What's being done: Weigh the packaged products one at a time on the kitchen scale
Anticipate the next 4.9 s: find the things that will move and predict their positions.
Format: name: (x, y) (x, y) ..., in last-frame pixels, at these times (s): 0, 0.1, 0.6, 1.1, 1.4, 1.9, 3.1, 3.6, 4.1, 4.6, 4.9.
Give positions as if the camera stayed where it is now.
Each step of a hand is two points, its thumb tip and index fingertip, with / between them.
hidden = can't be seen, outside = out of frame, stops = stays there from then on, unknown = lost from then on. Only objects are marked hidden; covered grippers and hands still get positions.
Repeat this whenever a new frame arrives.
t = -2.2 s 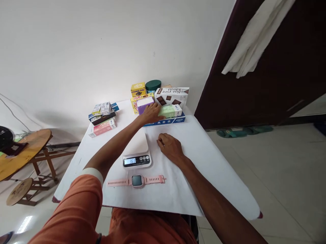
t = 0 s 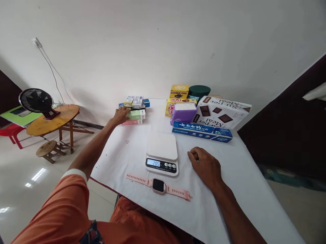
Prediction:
long blue toothpaste box: (201, 131) (201, 131) (201, 131) (203, 127) (204, 130) (163, 137) (131, 107) stops
purple and white box: (184, 113) (184, 113) (184, 113) (184, 113) (184, 113) (184, 113) (184, 113) (184, 113) (185, 112) (185, 110) (168, 140)
left hand: (128, 119)/(131, 112) (129, 119)/(131, 111) (140, 116)/(139, 107) (200, 135)/(202, 126) (200, 135)/(205, 125) (160, 144)/(164, 134) (131, 113)/(133, 106) (145, 111)/(146, 99) (187, 117)/(190, 101) (182, 115)/(185, 98) (168, 142)/(171, 124)
right hand: (190, 153)/(193, 157) (190, 153)/(193, 157) (192, 151)/(191, 154) (193, 151)/(189, 152) (192, 150)/(189, 150) (193, 151)/(190, 152) stops

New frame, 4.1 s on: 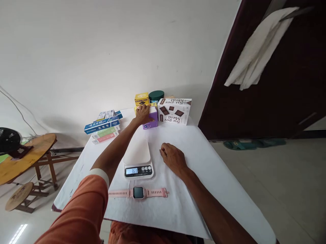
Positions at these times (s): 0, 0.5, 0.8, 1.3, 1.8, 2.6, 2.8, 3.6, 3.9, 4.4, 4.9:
purple and white box: (150, 117) (143, 117) (133, 147) (130, 148) (117, 146) (94, 142) stops
white Super Meal box: (174, 111) (174, 111) (174, 111) (174, 111) (174, 111) (174, 111) (174, 111) (176, 109) (174, 108) (137, 139) (137, 140)
left hand: (152, 121)/(151, 107) (142, 121)/(141, 108) (134, 149)/(134, 132) (128, 153)/(125, 124) (116, 153)/(113, 137) (92, 146)/(89, 133) (95, 144)/(85, 127) (171, 113)/(177, 100) (169, 116)/(173, 98) (138, 143)/(136, 127) (130, 148)/(125, 122)

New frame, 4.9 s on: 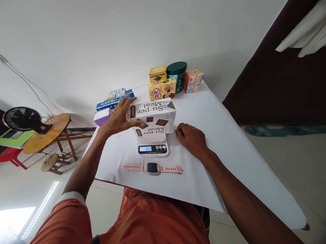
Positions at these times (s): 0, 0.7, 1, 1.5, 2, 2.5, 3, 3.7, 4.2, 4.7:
white Super Meal box: (153, 118) (129, 101) (128, 106) (126, 111) (126, 111) (128, 110) stops
yellow cookie box: (162, 89) (162, 89) (162, 89) (162, 89) (162, 89) (162, 89) (166, 86) (164, 93) (151, 122) (115, 124)
left hand: (147, 125)/(141, 98) (128, 103)/(125, 89) (129, 107)/(126, 95) (127, 111)/(125, 100) (133, 107)/(131, 90) (169, 80)/(159, 66) (170, 90)/(166, 79) (160, 98)/(157, 90) (152, 125)/(150, 112) (111, 126)/(111, 118)

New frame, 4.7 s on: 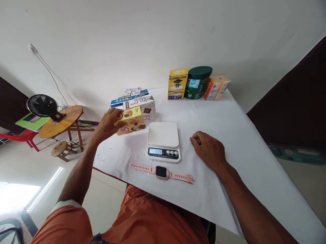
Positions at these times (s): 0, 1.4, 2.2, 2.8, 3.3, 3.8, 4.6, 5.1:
tall yellow COME ON box: (178, 84) (179, 80) (175, 65) (163, 120) (165, 119) (136, 119) (112, 132) (110, 131)
left hand: (125, 122)/(126, 114) (180, 83)/(181, 67) (175, 79)/(176, 48) (164, 127)/(168, 101) (165, 122)/(166, 85) (138, 131)/(136, 101) (114, 139)/(105, 114) (146, 131)/(146, 126)

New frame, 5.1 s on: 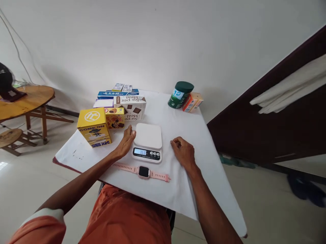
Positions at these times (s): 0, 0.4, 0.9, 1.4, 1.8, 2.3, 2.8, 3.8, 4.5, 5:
dark green canister: (180, 95) (180, 95) (179, 95) (181, 90) (172, 122) (162, 131) (138, 121) (120, 125) stops
orange packet: (193, 102) (193, 102) (193, 102) (193, 102) (193, 102) (193, 102) (193, 102) (188, 102) (190, 106) (179, 122)
left hand: (135, 131)/(133, 125) (139, 130)/(136, 124) (144, 138)/(141, 128) (143, 134)/(141, 126) (138, 132)/(140, 129) (139, 139)/(139, 139) (124, 153)/(126, 153) (131, 148)/(130, 155) (132, 147)/(132, 153) (132, 149)/(131, 153)
right hand: (172, 141)/(173, 145) (183, 107)/(192, 104) (172, 91)/(188, 83) (175, 90)/(190, 76) (167, 124)/(175, 100) (156, 134)/(166, 107) (131, 128)/(137, 100) (176, 97)/(187, 91) (186, 101)/(196, 99) (172, 121)/(180, 110)

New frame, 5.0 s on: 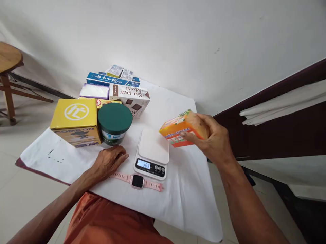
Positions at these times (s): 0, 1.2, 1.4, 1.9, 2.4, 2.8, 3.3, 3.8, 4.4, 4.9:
dark green canister: (114, 123) (114, 123) (114, 123) (114, 123) (114, 123) (114, 123) (111, 126) (140, 125) (169, 141) (169, 139)
orange packet: (182, 129) (158, 148) (155, 125) (138, 120) (134, 121) stops
left hand: (126, 155)/(124, 158) (125, 157)/(124, 159) (125, 157)/(123, 158) (125, 157)/(124, 158) (125, 157)/(124, 158) (109, 156)/(109, 157) (116, 163)/(114, 168) (115, 162)/(114, 166) (123, 155)/(123, 159) (131, 143)/(132, 147)
right hand: (180, 131)/(189, 117) (158, 148)/(165, 134) (156, 132)/(165, 119) (133, 125)/(138, 112) (149, 130)/(156, 116) (178, 156)/(180, 153) (99, 135)/(118, 101) (134, 135)/(167, 98) (166, 145)/(200, 120) (164, 155)/(190, 131)

